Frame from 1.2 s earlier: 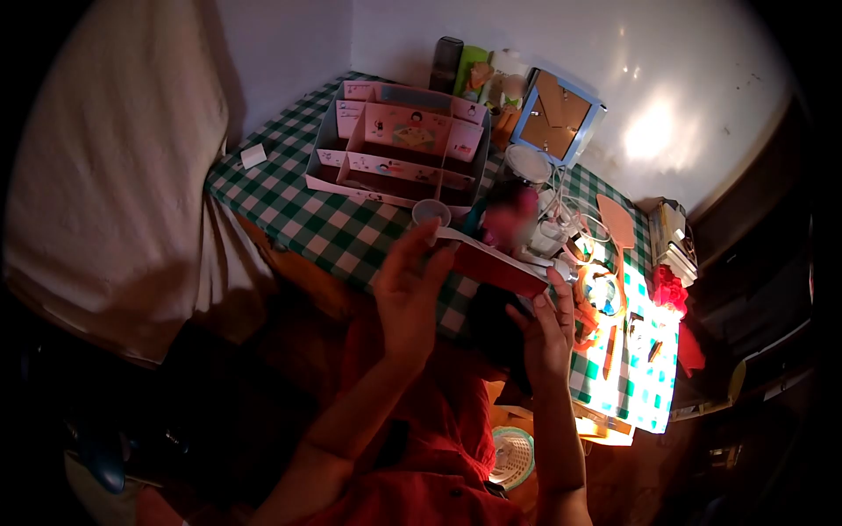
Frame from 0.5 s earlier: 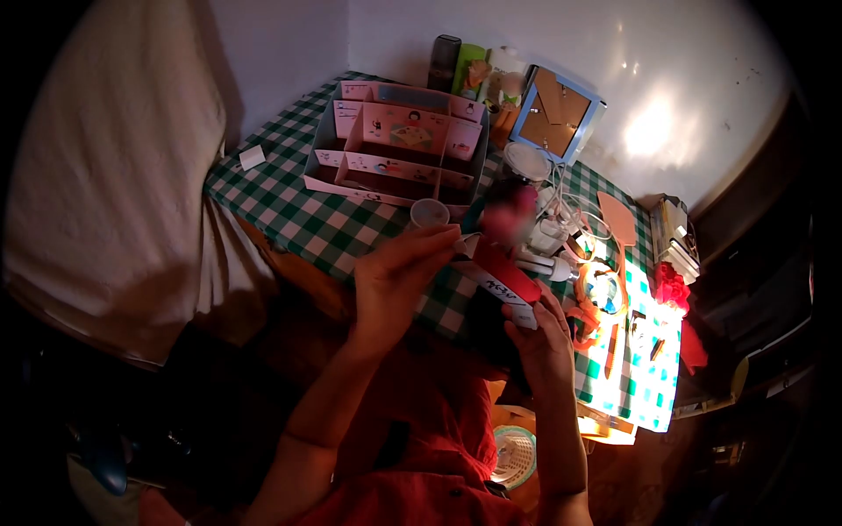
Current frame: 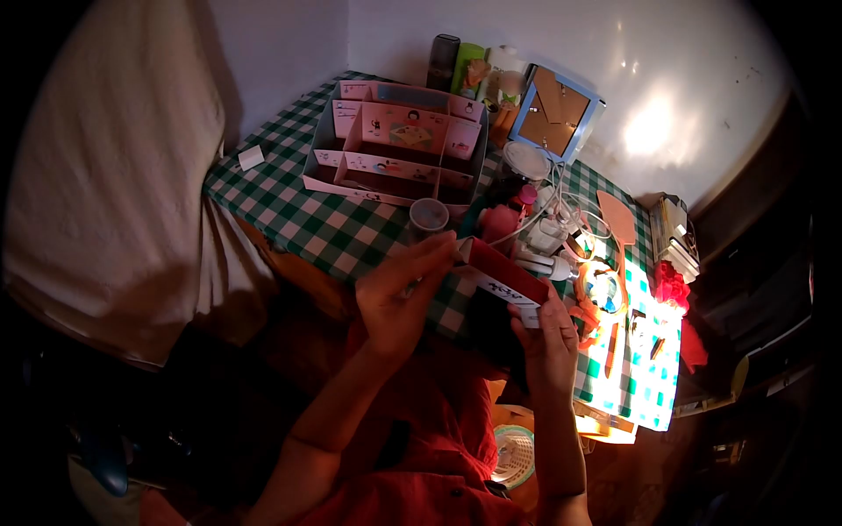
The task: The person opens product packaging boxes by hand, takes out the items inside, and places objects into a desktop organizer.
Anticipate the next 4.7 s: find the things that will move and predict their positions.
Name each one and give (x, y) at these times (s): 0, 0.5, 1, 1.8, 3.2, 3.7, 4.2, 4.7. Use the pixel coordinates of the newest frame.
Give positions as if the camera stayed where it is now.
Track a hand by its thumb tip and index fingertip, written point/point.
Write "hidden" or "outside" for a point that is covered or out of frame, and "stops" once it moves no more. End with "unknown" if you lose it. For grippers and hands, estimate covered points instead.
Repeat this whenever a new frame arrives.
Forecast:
red and white product box: (503, 279) (498, 276) (496, 295) (479, 283) (477, 286) (455, 255) (498, 333) (350, 223)
dark blue cloth: (493, 333) (493, 333) (493, 333) (493, 333) (493, 333) (554, 318) (560, 291) (500, 267)
left hand: (441, 265)/(446, 242) (441, 274)/(443, 245) (484, 313)/(487, 252) (489, 305)/(483, 269) (467, 311)/(460, 269) (447, 300)/(450, 271) (467, 370)/(480, 331) (323, 243)/(322, 216)
right hand: (549, 304)/(542, 280) (546, 308)/(541, 282) (518, 319)/(531, 281) (507, 287)/(515, 268) (543, 297)/(549, 278) (547, 332)/(568, 295) (599, 253)/(589, 246) (513, 247)/(513, 224)

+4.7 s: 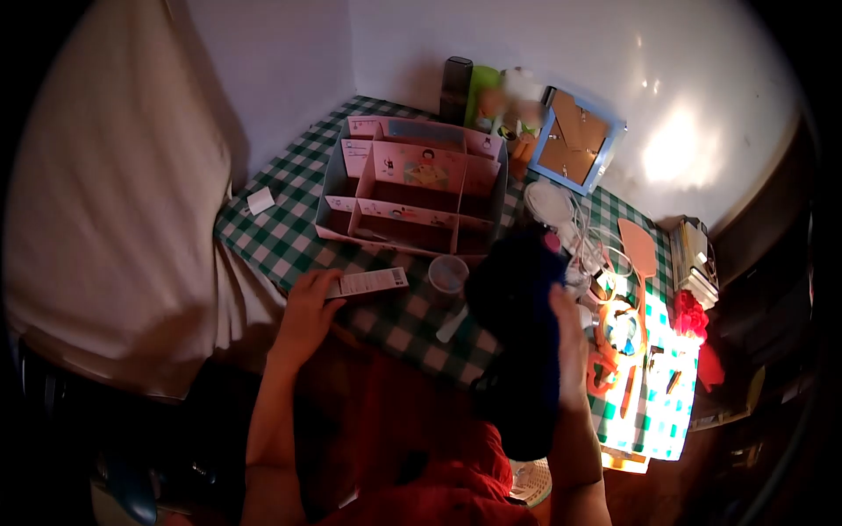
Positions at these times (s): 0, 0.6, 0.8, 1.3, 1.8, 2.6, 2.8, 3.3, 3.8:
dark blue cloth: (521, 335) (525, 245) (527, 234) (526, 224) (465, 209) (584, 238) (573, 227) (627, 273) (605, 250)
blue and clear toothbrush: hidden (406, 235) (406, 235) (415, 240) (493, 186) (502, 336) (494, 334) (488, 327) (488, 327)
left hand: (340, 302)/(338, 275) (371, 223)/(377, 216) (368, 240)/(373, 234) (380, 241)/(382, 234) (448, 256)/(444, 248) (468, 348)/(477, 331) (466, 350)/(479, 335) (448, 338)/(460, 323) (371, 176)/(368, 147)
right hand: (535, 316)/(535, 287) (578, 227)/(549, 207) (578, 216)/(547, 198) (572, 211)/(552, 197) (464, 221)/(468, 198) (627, 225)/(615, 195) (627, 216)/(616, 187) (698, 251)/(678, 239) (659, 245)/(646, 223)

